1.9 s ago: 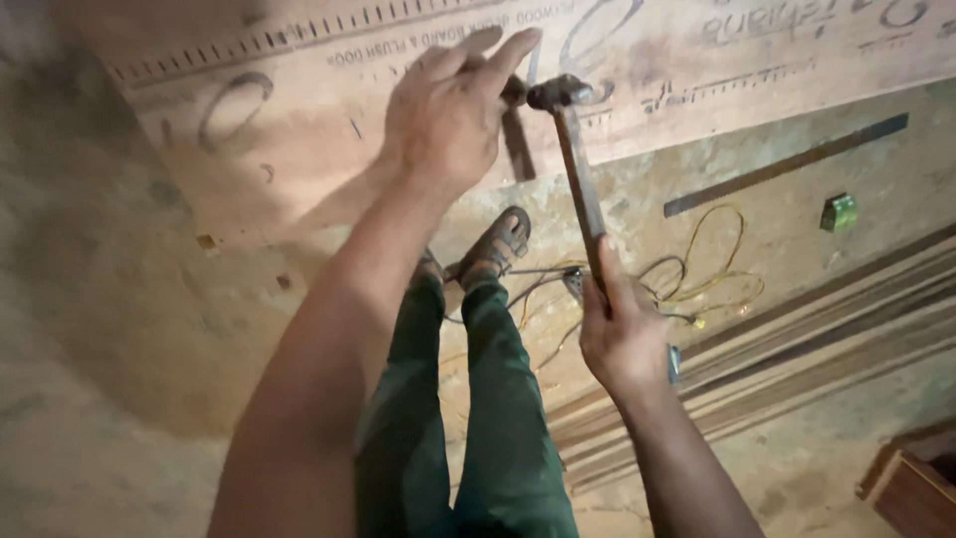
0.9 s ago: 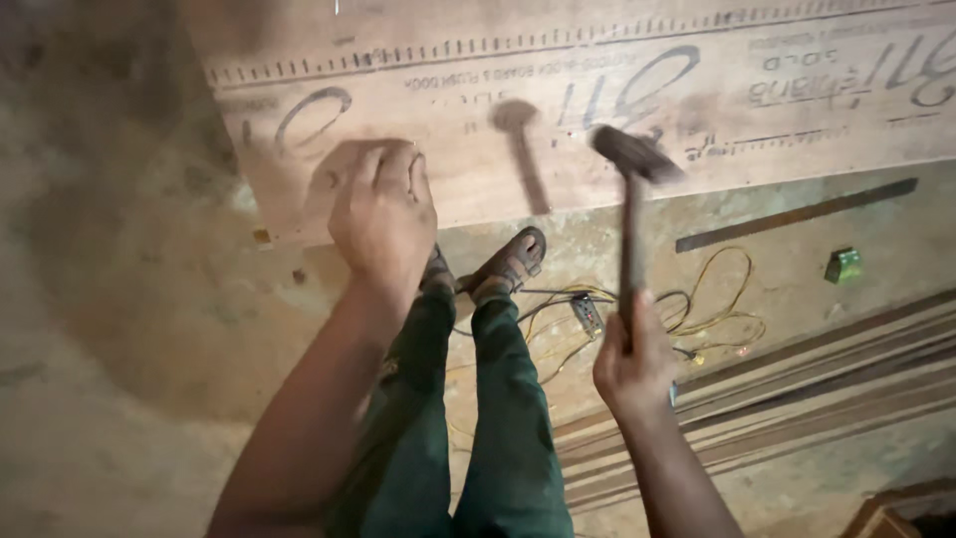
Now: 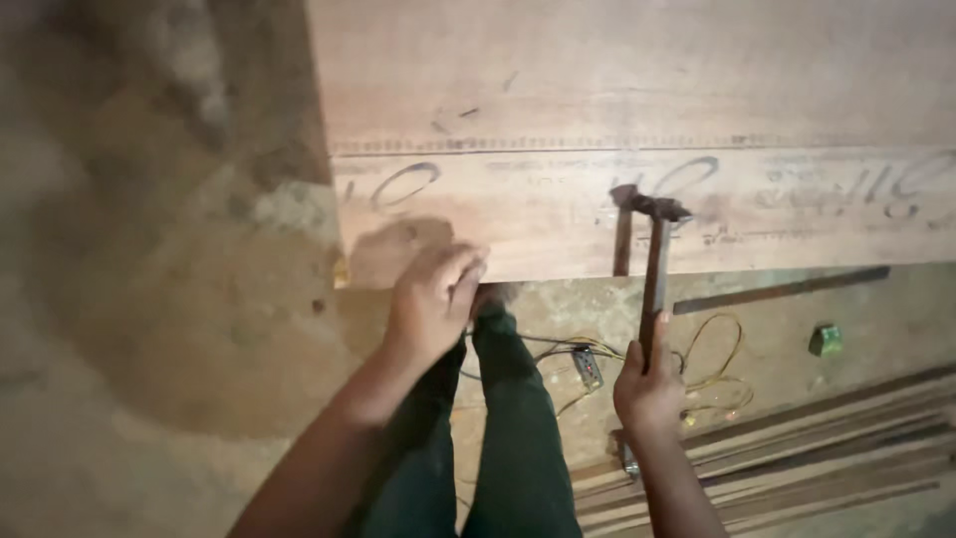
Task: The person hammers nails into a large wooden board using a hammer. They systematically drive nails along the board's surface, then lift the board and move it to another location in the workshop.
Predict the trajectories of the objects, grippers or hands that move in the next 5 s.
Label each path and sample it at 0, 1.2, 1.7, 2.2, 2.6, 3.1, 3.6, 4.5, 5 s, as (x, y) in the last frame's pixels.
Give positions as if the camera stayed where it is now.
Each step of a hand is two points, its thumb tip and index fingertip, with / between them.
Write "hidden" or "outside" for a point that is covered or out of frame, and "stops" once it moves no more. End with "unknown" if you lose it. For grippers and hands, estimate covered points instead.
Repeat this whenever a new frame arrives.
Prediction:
hammer with long wooden handle: (656, 272) outside outside outside outside outside outside outside outside
small metal nail: (468, 112) (468, 112) (468, 112) (468, 112) (468, 112) (468, 112) hidden hidden outside
right hand: (633, 346)/(664, 314) outside outside outside outside outside outside (553, 129)/(574, 121) (539, 127)/(548, 140)

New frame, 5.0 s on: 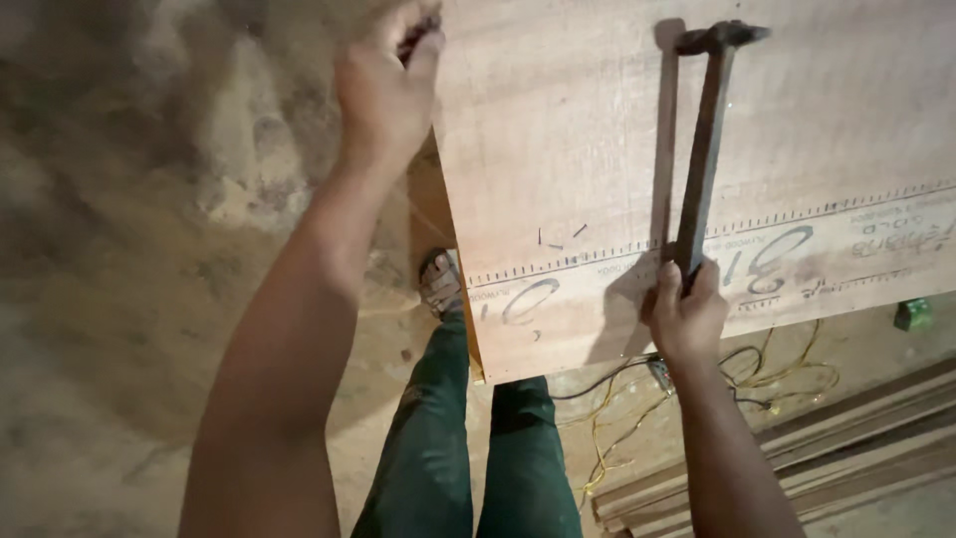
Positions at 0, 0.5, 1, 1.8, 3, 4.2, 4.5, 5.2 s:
hammer with long wooden handle: (702, 149) (639, 132) (584, 125) (555, 118) (528, 127) (635, 211) (639, 214) (642, 245)
small metal nail: (430, 22) hidden hidden (450, 37) hidden hidden hidden hidden
small metal nail: (539, 236) (539, 236) (539, 236) (539, 236) hidden hidden (467, 173) hidden
left hand: (441, 37)/(435, 19) (446, 16)/(430, 13) (444, 30)/(433, 27) (447, 37)/outside (429, 58)/(399, 17) (539, 272)/(540, 257) (466, 187)/(468, 164) (472, 146)/(458, 148)
right hand: (668, 266)/(672, 268) (625, 272)/(647, 250) (600, 263)/(620, 215) (578, 270)/(593, 223) (559, 257)/(569, 206) (628, 315)/(648, 290) (628, 321)/(647, 298) (640, 359)/(665, 334)

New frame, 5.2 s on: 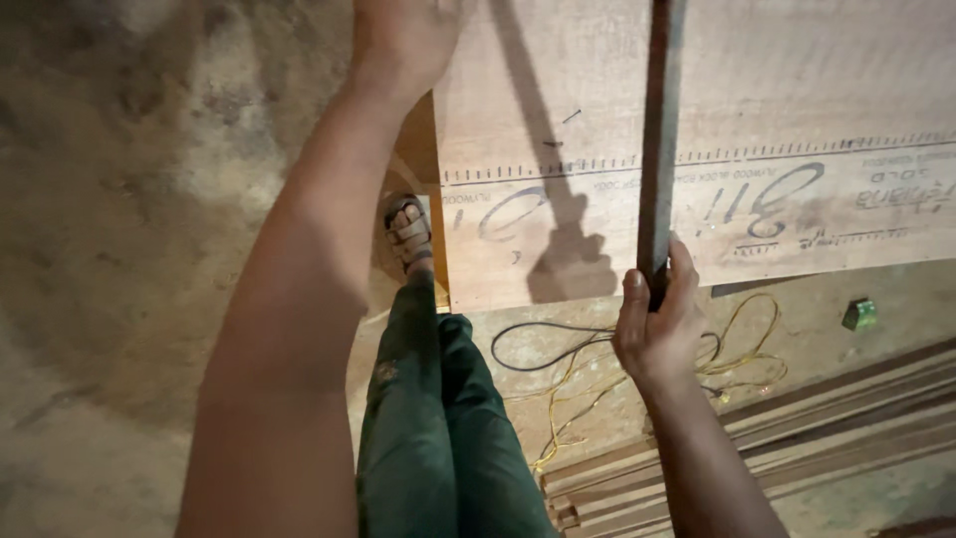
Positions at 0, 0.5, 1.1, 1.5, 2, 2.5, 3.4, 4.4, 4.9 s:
hammer with long wooden handle: (659, 127) (604, 103) (559, 92) (556, 79) (561, 80) (543, 88) (667, 208) (710, 329) (598, 242)
small metal nail: (553, 143) (553, 143) (553, 143) hidden hidden hidden hidden (484, 115) (479, 115)
left hand: outside (446, 1)/(445, 10) outside (442, 14)/outside (437, 13)/outside (428, 4)/outside (532, 108)/(545, 89) (475, 121)/(480, 104) (464, 122)/(476, 101)
right hand: (639, 269)/(671, 238) (615, 251)/(639, 199) (591, 246)/(606, 186) (596, 253)/(608, 200) (587, 246)/(608, 194) (581, 242)/(590, 182) (610, 323)/(639, 290) (580, 361)/(582, 355) (585, 358)/(626, 329)

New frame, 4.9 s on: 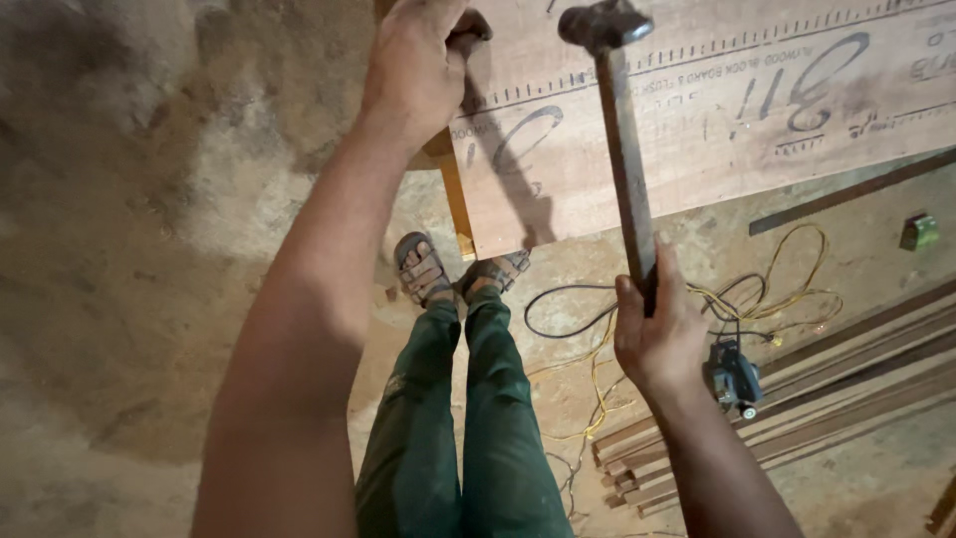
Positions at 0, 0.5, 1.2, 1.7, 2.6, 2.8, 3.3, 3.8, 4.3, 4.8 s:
hammer with long wooden handle: (624, 149) (585, 133) (547, 139) (552, 136) (550, 132) (549, 148) (581, 228) (597, 240) (608, 238) (638, 236)
small metal nail: (550, 6) (550, 6) (550, 6) (550, 6) (550, 6) (550, 6) (550, 6) (521, 89) (494, 167) (501, 166)
left hand: (463, 40)/(473, 13) (453, 38)/(473, 31) (454, 51)/(466, 11) (446, 67)/(445, 42) (447, 51)/(412, 9) (452, 60)/(410, 19) (502, 48)/(488, 16) (459, 59)/(459, 43) (481, 181)/(490, 175) (490, 160)/(494, 104)
right hand: (626, 278)/(668, 238) (597, 275)/(624, 227) (580, 273)/(593, 220) (581, 269)/(594, 220) (578, 262)/(588, 215) (569, 270)/(583, 218) (594, 327)/(611, 287) (606, 337)/(625, 298) (613, 338)/(637, 301) (642, 345)/(668, 314)

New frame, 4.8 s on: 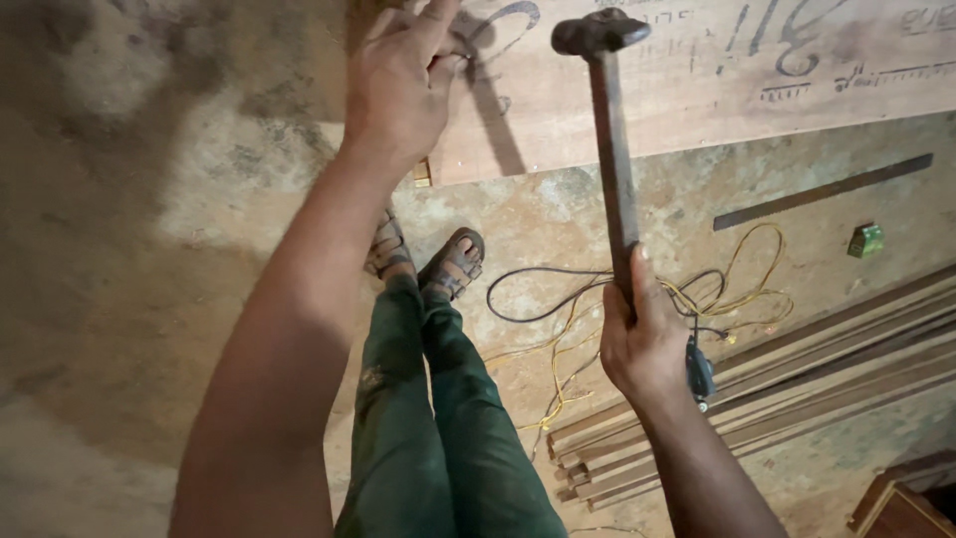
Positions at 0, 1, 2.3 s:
hammer with long wooden handle: (614, 157) (534, 160) (580, 176)
left hand: (451, 57)/outside (441, 64)/outside (407, 47)/(388, 6)
right hand: (609, 286)/(642, 246) (568, 285)/(580, 233) (587, 288)/(602, 264)

